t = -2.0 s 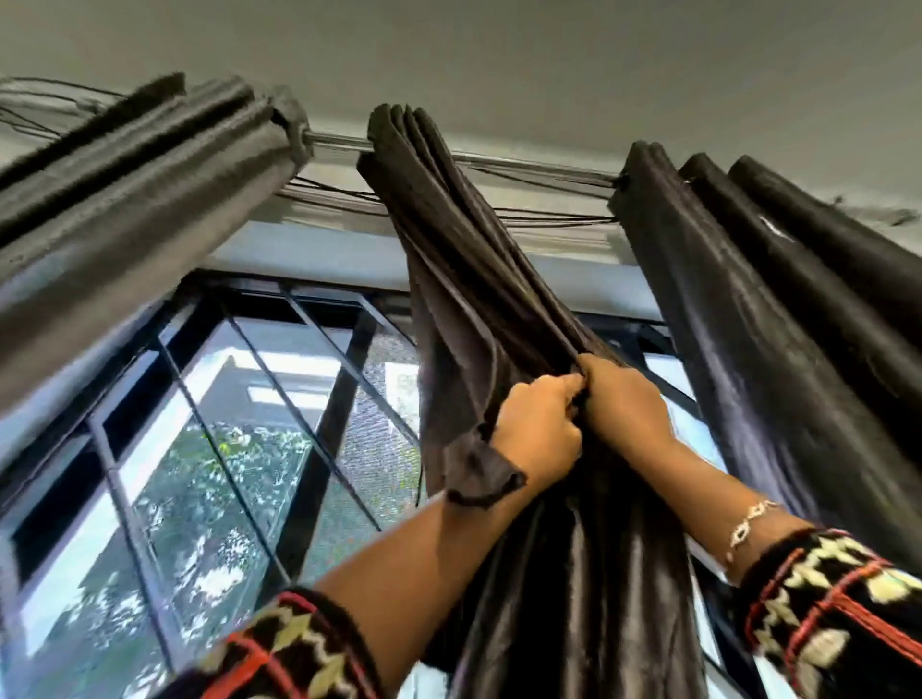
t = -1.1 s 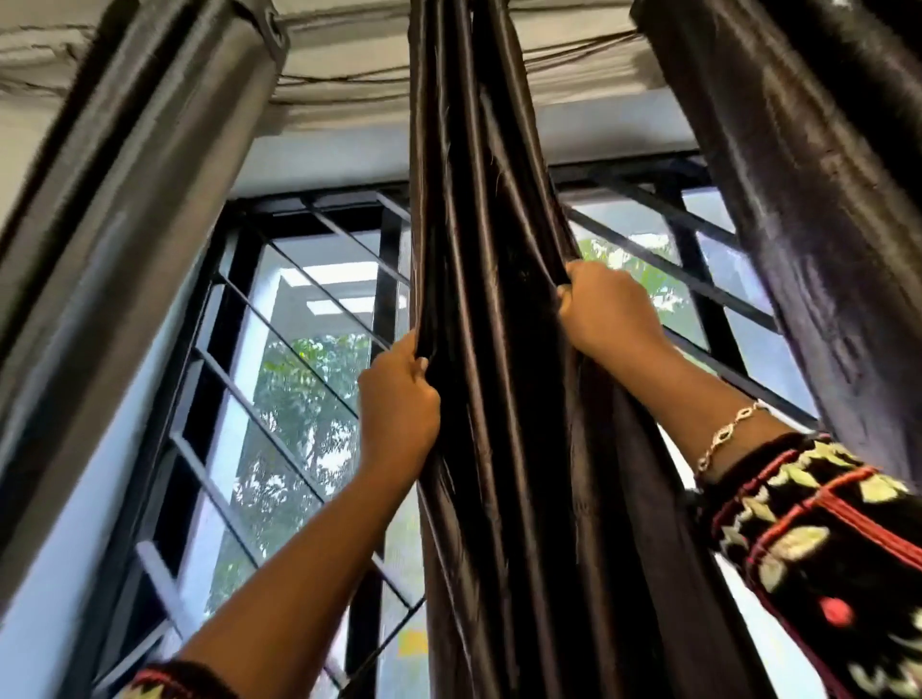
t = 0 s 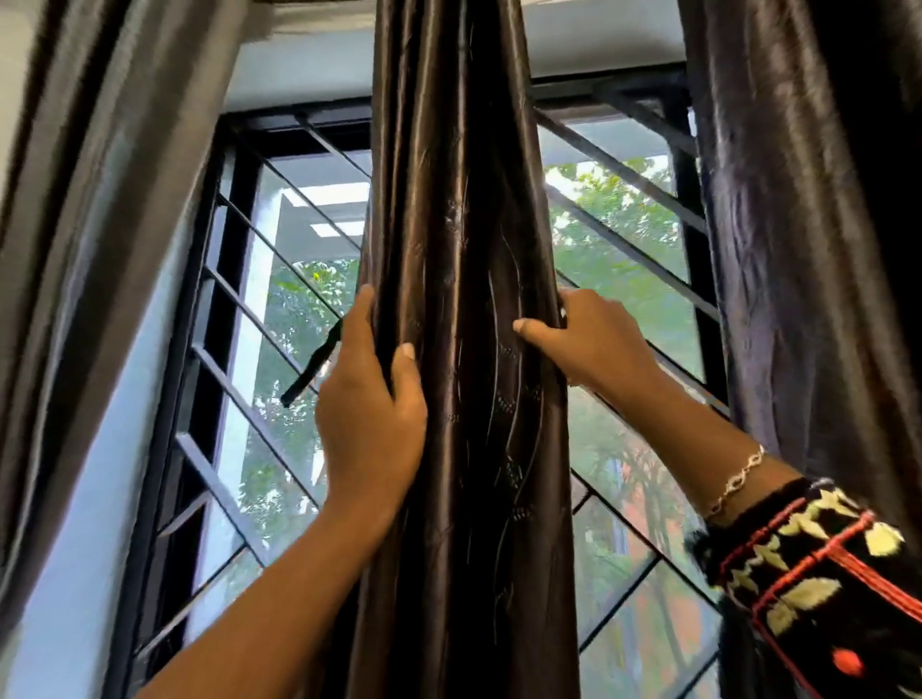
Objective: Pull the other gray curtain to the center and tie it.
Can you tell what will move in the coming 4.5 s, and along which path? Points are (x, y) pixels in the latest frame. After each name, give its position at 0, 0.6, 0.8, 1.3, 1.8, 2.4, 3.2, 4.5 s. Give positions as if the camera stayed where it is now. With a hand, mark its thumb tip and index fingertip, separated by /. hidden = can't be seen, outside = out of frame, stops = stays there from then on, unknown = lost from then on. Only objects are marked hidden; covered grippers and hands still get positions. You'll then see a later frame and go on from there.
dark gray curtain: (461, 353) (450, 389) (445, 386) (432, 409) (424, 429) (409, 434) (436, 437) (449, 381)
left hand: (411, 349)/(375, 287) (415, 532)/(412, 437) (450, 551)/(459, 445) (491, 541)/(490, 457) (432, 499)/(390, 444) (462, 532)/(464, 475) (374, 544)/(382, 456) (386, 326)/(386, 335)
right hand: (513, 317)/(525, 314) (541, 418)/(534, 425) (529, 420)/(521, 445) (476, 408)/(494, 461) (484, 418)/(500, 459) (442, 419)/(464, 475) (465, 431)/(479, 471) (464, 441)/(499, 476)

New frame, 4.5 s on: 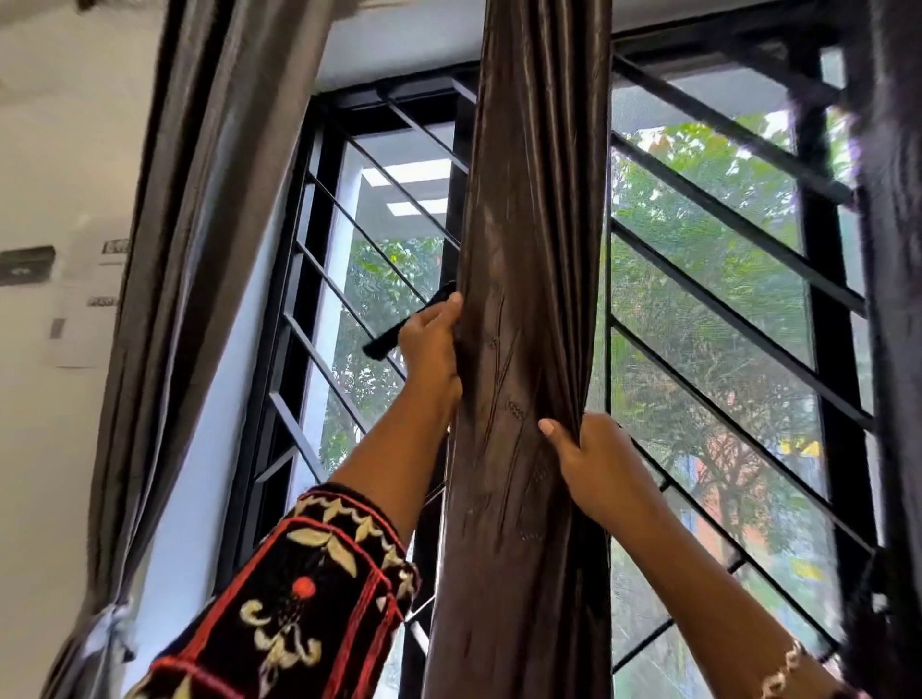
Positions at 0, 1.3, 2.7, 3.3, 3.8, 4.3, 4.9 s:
dark gray curtain: (526, 353) (530, 329) (535, 272) (517, 256) (517, 261) (521, 299) (534, 283)
dark fabric tieback strap: (403, 329) (403, 329) (403, 329) (566, 330) (596, 231) (538, 230) (536, 240)
left hand: (464, 297)/(462, 307) (511, 312)/(511, 284) (530, 304)/(528, 289) (524, 303)/(527, 303) (518, 303)/(475, 262) (508, 335)/(504, 249) (525, 227)/(519, 224)
right hand: (541, 414)/(577, 451) (491, 434)/(505, 435) (505, 365)/(506, 335) (538, 311)/(522, 326) (598, 233)/(589, 245) (500, 270)/(503, 222) (559, 279)/(518, 237)

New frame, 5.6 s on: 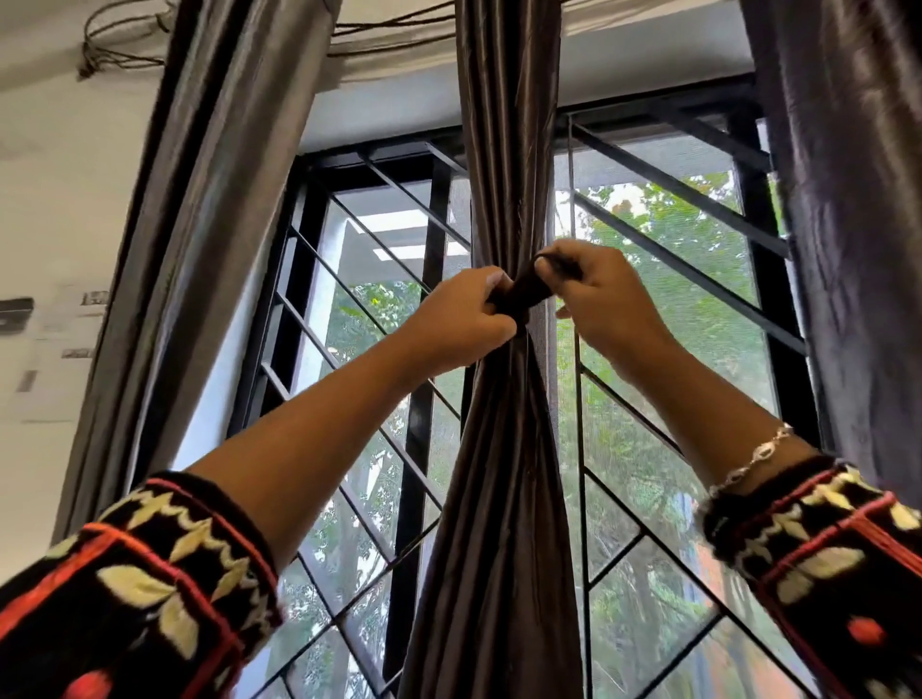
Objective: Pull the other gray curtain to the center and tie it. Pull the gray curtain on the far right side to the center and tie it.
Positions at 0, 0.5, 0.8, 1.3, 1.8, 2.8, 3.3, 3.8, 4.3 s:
dark fabric tieback strap: (521, 293) (494, 285) (492, 304) (487, 326) (453, 338) (513, 315) (509, 338) (494, 344) (494, 344)
left hand: (511, 320)/(515, 314) (478, 296)/(469, 275) (475, 318)/(463, 316) (478, 326)/(490, 314) (485, 298)/(480, 334) (460, 307)/(462, 300) (486, 408)/(474, 404) outside/(460, 641) outside
right hand: (534, 262)/(522, 271) (470, 270)/(495, 265) (482, 283)/(509, 285) (507, 291)/(508, 300) (517, 312)/(464, 377) (564, 314)/(558, 347) (553, 381)/(551, 401) (530, 698)/(552, 641) outside

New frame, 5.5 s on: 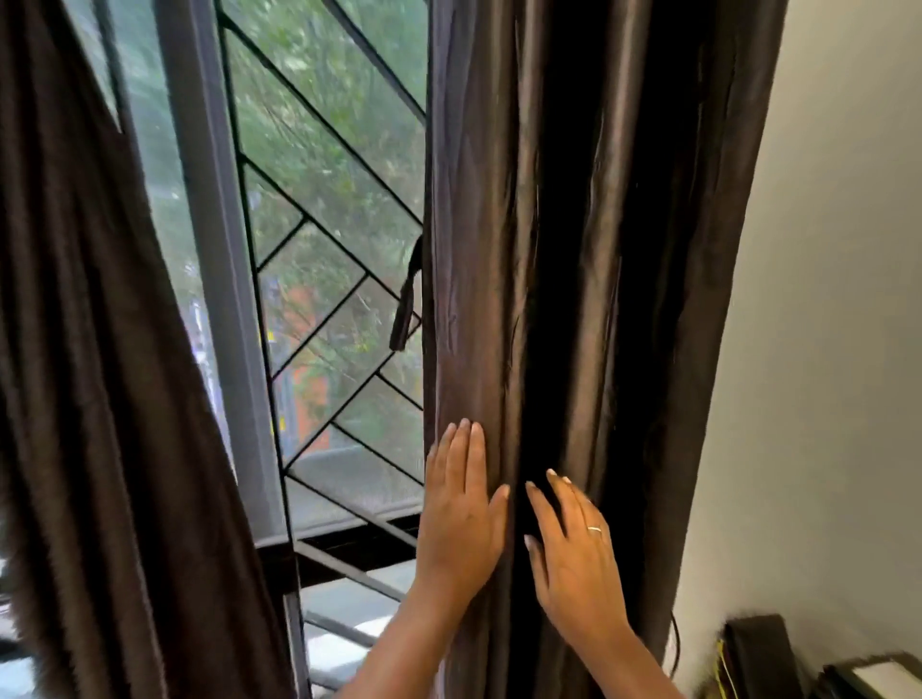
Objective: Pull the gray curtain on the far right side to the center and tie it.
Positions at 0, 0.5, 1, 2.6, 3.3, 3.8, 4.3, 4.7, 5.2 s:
dark gray curtain: (583, 331) (583, 331) (631, 117) outside outside outside outside outside outside
left hand: (501, 472)/(474, 422) (513, 291)/(519, 297) (474, 106)/(442, 87) unknown
right hand: (530, 515)/(531, 477) (507, 295)/(540, 236) (559, 272)/(554, 202) outside outside outside outside outside outside

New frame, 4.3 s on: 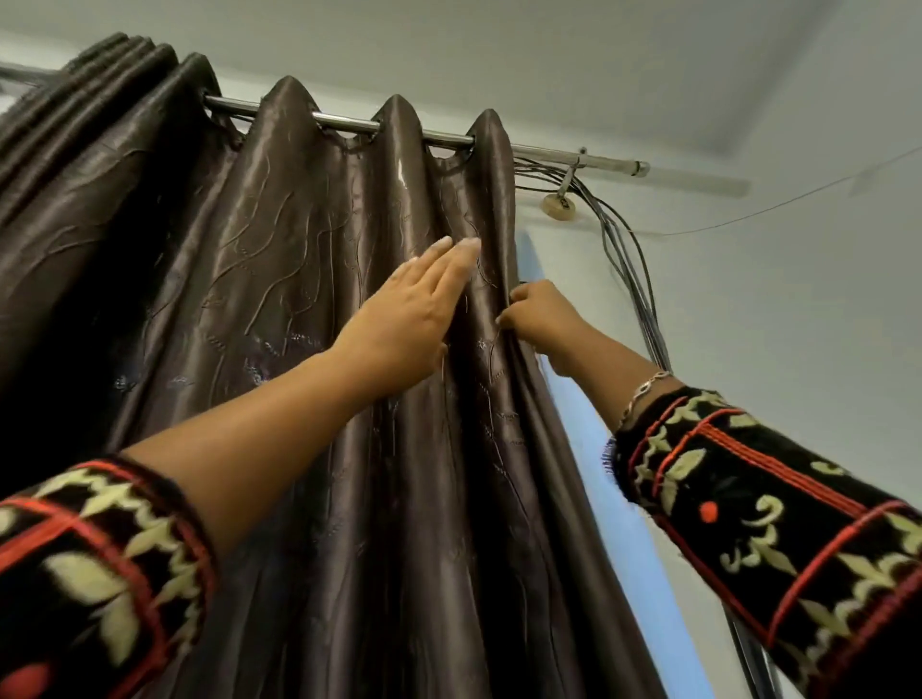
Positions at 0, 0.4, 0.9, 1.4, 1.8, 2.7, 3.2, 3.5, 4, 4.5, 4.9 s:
dark gray curtain: (346, 389) (349, 403) (397, 423) (487, 395) (503, 366) (561, 429) (531, 417) (503, 398) (502, 391) (513, 403) (486, 411)
left hand: (443, 334)/(470, 232) (453, 328)/(461, 321) (440, 392)/(442, 383) (496, 414)/(482, 370) (584, 403)/(547, 354) (594, 365)/(546, 329) (509, 394)/(483, 373) (554, 391)/(557, 392) (699, 359)/(714, 364) (615, 371)/(555, 389) (357, 410)/(288, 391)
right hand: (504, 325)/(513, 322) (509, 335)/(489, 324) (535, 332)/(539, 304) (682, 328)/(662, 288) (750, 323)/(762, 332) (726, 325)/(710, 356) (683, 334)/(687, 342) (676, 341)/(676, 344) (678, 364)/(678, 370) (679, 381)/(690, 394) (649, 395)/(652, 399)

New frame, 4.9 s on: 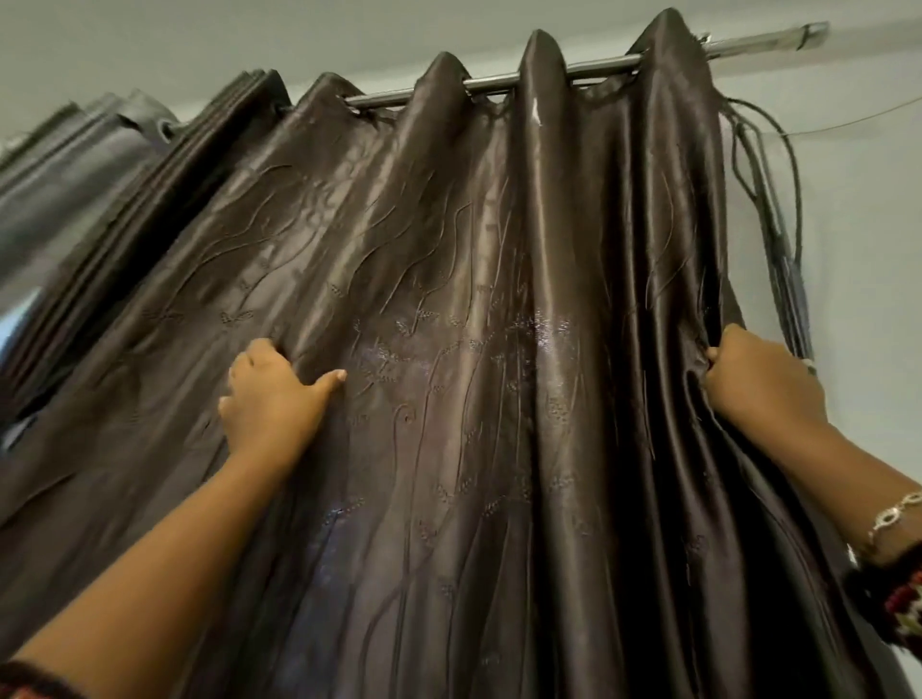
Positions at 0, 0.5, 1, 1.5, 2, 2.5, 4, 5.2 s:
dark gray curtain: (454, 375) (493, 379) (546, 380) (485, 384) (539, 393) (747, 367) (625, 560) (557, 602)
left hand: (329, 371)/(274, 352) (457, 384)/(482, 363) (583, 359)/(578, 362) (252, 359)/(185, 331) (383, 404)/(378, 397) (752, 369)/(731, 372) (388, 571)/(368, 498) outside/(736, 696)
right hand: (725, 363)/(727, 368) (715, 366)/(718, 378) (718, 374)/(726, 391) (696, 389)/(704, 384) (721, 371)/(725, 383) (774, 370)/(771, 379) (847, 572)/(909, 592) (716, 632)/outside

